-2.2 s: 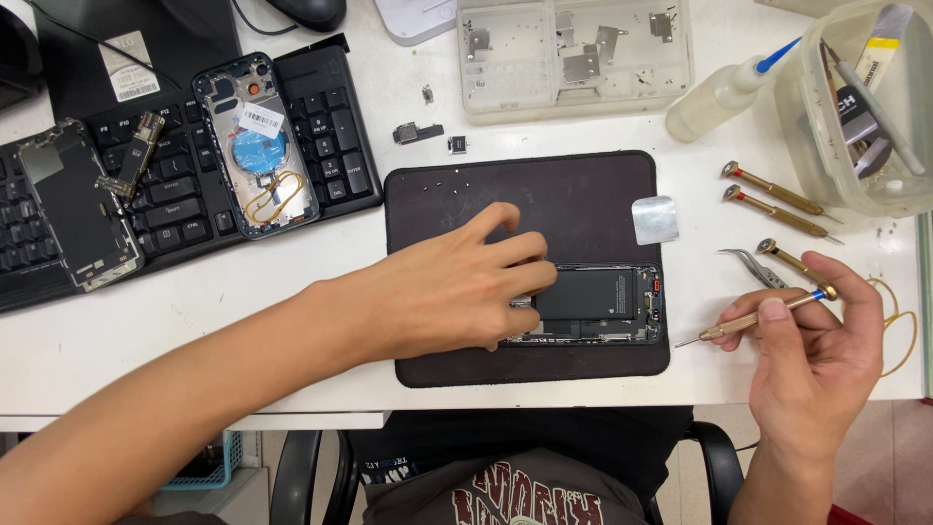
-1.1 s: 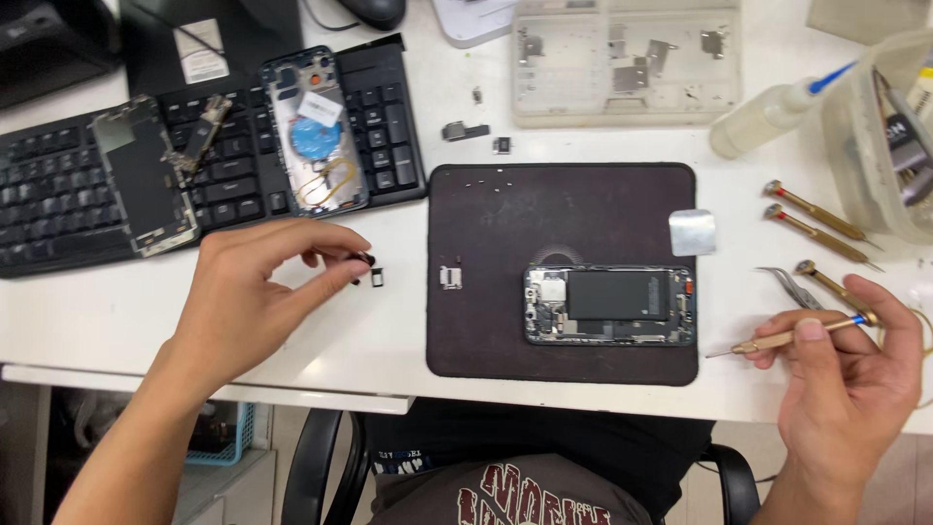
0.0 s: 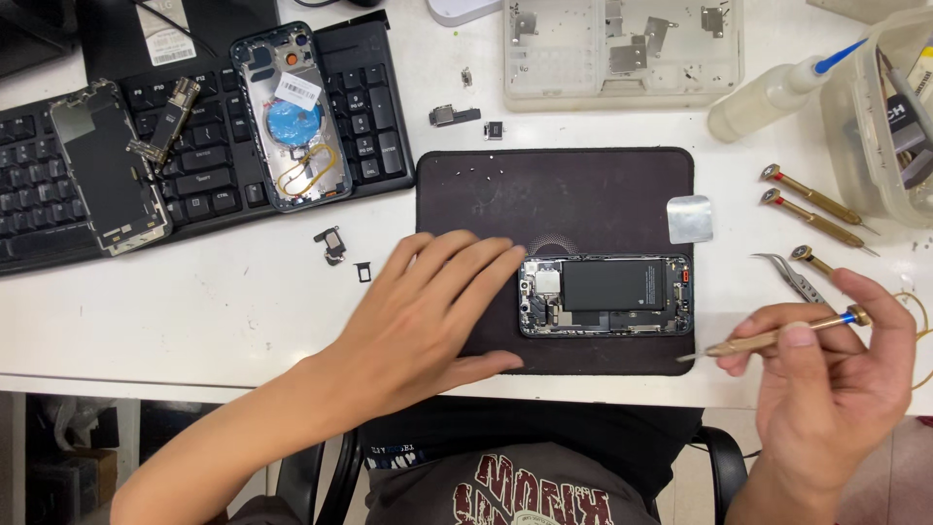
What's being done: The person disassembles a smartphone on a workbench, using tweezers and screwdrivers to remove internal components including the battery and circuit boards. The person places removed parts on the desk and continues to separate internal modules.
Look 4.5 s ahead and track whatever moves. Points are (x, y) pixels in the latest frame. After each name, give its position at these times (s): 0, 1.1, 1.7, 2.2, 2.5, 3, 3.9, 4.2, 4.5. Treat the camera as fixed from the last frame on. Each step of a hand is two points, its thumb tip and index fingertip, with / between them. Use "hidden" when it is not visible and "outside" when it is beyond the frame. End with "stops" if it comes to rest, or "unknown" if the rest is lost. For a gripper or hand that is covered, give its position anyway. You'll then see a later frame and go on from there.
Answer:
brass screwdriver with blue band: (776, 338) (556, 335) (538, 338) (567, 348) (558, 349) (559, 359) (540, 333) (539, 336) (547, 338)
left hand: (506, 362)/(506, 255) (538, 356)/(542, 232) (537, 361)/(534, 235) stops
right hand: (796, 327)/(837, 288) (539, 327)/(555, 306) (531, 325)/(541, 306) (571, 345)/(559, 318) (582, 341)/(556, 314) (578, 335)/(564, 315) (533, 324)/(543, 306) (532, 323)/(544, 308) (542, 330)/(548, 303)

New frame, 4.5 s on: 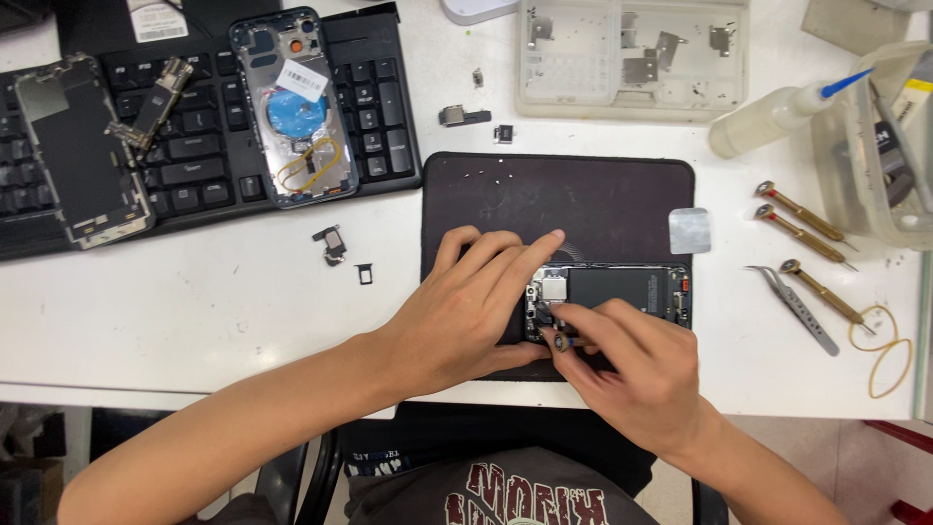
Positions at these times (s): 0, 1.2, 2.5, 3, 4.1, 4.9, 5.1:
brass screwdriver with blue band: (564, 341) (793, 307) stops
curved metal tweezers: (797, 308) hidden (571, 361) (560, 356) (562, 356) (582, 367) (583, 373)
left hand: (541, 358)/(551, 235) (536, 352)/(526, 239) (535, 359)/(520, 244) stops
right hand: (552, 332)/(561, 306) (730, 351)/(746, 337) (559, 372)/(549, 339) (552, 373)/(546, 346) (560, 375)/(550, 349) (561, 370)/(553, 340) (560, 369)/(552, 341)

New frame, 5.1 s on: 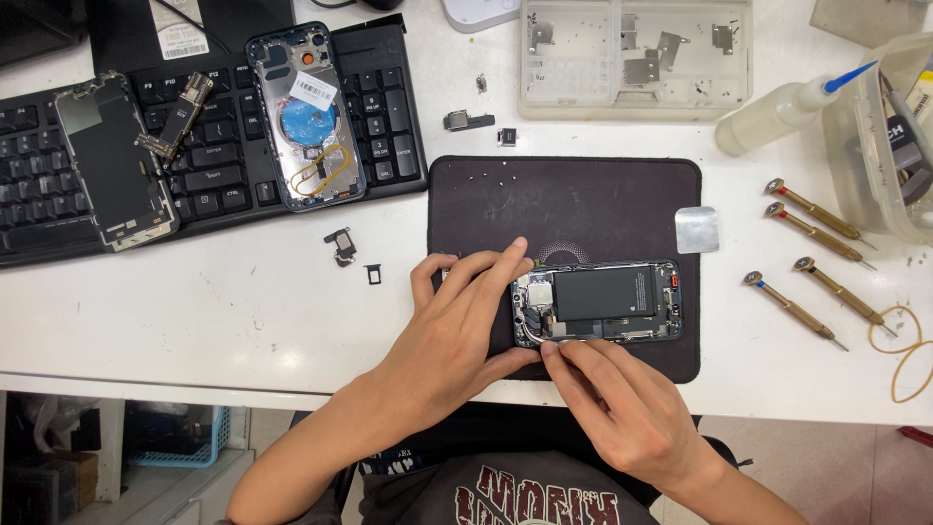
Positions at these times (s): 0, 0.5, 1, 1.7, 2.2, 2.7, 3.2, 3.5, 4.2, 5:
curved metal tweezers: (580, 372) (579, 361) (588, 368) (625, 372) (676, 319) (672, 317) (675, 315) (670, 314) (595, 357) (552, 306)
small silver front camera module: hidden hidden hidden (460, 279) (268, 111) (258, 88) (207, 129) (203, 137) stops
left hand: (532, 361)/(515, 246) (536, 366)/(528, 258) (538, 343)/(532, 324) (481, 266)/(469, 254) (258, 80)/(253, 71) (256, 55)/(250, 45) (195, 103)/(188, 89) (167, 103)/(154, 84) (531, 353)/(510, 240) (525, 358)/(487, 236)
right hand: (562, 370)/(553, 342) (564, 369)/(558, 334) (570, 364)/(558, 334) (621, 364)/(615, 360) (667, 325)/(677, 311) (665, 322)/(675, 306) (665, 322)/(675, 308) (672, 317)/(686, 307) (576, 348)/(574, 316) (528, 307)/(528, 272)

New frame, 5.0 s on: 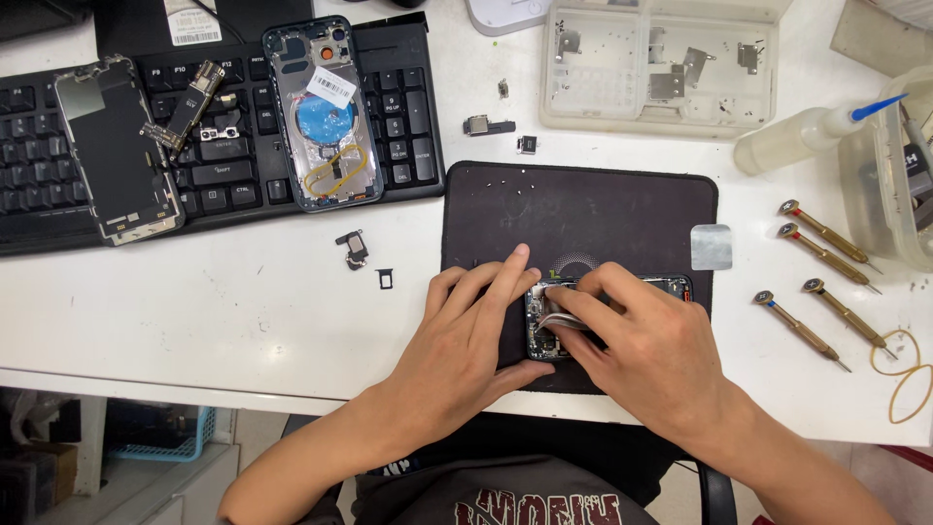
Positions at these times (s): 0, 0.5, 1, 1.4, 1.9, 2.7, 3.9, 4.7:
curved metal tweezers: (577, 327) (572, 328) (563, 337) (569, 329) (592, 319) (579, 175) (305, 21) (544, 156)
square rear camera module with flex cables: (553, 299) (553, 299) (553, 299) (551, 299) (557, 295) (513, 200) (299, 78) (319, 73)
left hand: (545, 378)/(518, 254) (544, 379)/(514, 252) (540, 376)/(510, 249) (543, 377)/(505, 245) (542, 378)/(504, 247) (535, 373)/(499, 250) (532, 372)/(500, 250) (535, 377)/(512, 259)
right hand: (551, 326)/(554, 292) (553, 331)/(549, 297) (551, 330)/(550, 300) (549, 330)/(556, 293) (570, 312)/(569, 287) (538, 188)/(558, 212) (291, 50)/(319, 47) (515, 188)/(504, 156)

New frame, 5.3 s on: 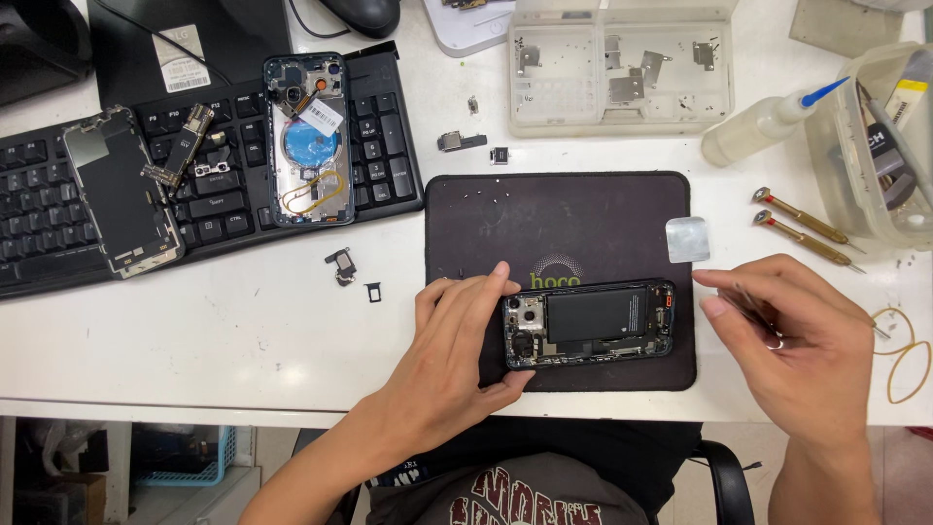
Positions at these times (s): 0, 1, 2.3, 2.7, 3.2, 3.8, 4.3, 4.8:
curved metal tweezers: (751, 312) (674, 308) (755, 390) (844, 496) (655, 418) (650, 421) (664, 424) (704, 405)
left hand: (529, 377)/(502, 268) (534, 379)/(509, 267) (526, 385)/(537, 282) (527, 384)/(542, 287) (526, 383)/(541, 289) (528, 385)/(538, 286) (527, 386)/(540, 289) (528, 387)/(546, 300)
right hand: (704, 308)/(705, 271) (658, 304)/(665, 274) (708, 337)/(712, 312) (769, 412)/(782, 392) (609, 365)/(614, 344) (605, 371)/(605, 350) (627, 373)/(624, 351) (667, 347)/(674, 326)

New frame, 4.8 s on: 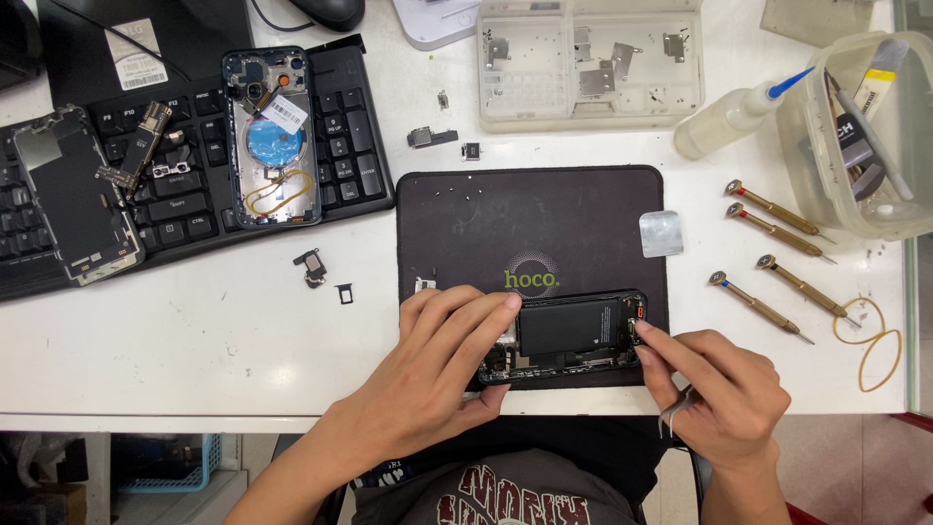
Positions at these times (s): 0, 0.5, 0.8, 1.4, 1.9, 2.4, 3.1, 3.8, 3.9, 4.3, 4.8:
curved metal tweezers: (679, 403) (686, 394) (687, 392) (686, 390) (664, 387) (568, 421) (675, 332) (727, 308) (726, 306) (724, 300) (728, 321)
left hand: (501, 388)/(513, 301) (504, 395)/(506, 300) (508, 407)/(504, 306) (505, 396)/(506, 308) (495, 381)/(515, 303) (498, 386)/(503, 293) (501, 386)/(487, 283) (506, 385)/(503, 281) (514, 387)/(517, 282) (528, 386)/(562, 281) (507, 399)/(524, 296)
right hand: (643, 343)/(649, 322) (650, 337)/(656, 316) (655, 335)/(660, 314) (653, 333)/(660, 315) (590, 384)/(635, 298) (522, 363)/(528, 341) (644, 342)/(666, 301) (719, 303)/(726, 286) (722, 302)/(727, 283) (707, 314)/(717, 287) (569, 391)/(571, 301)

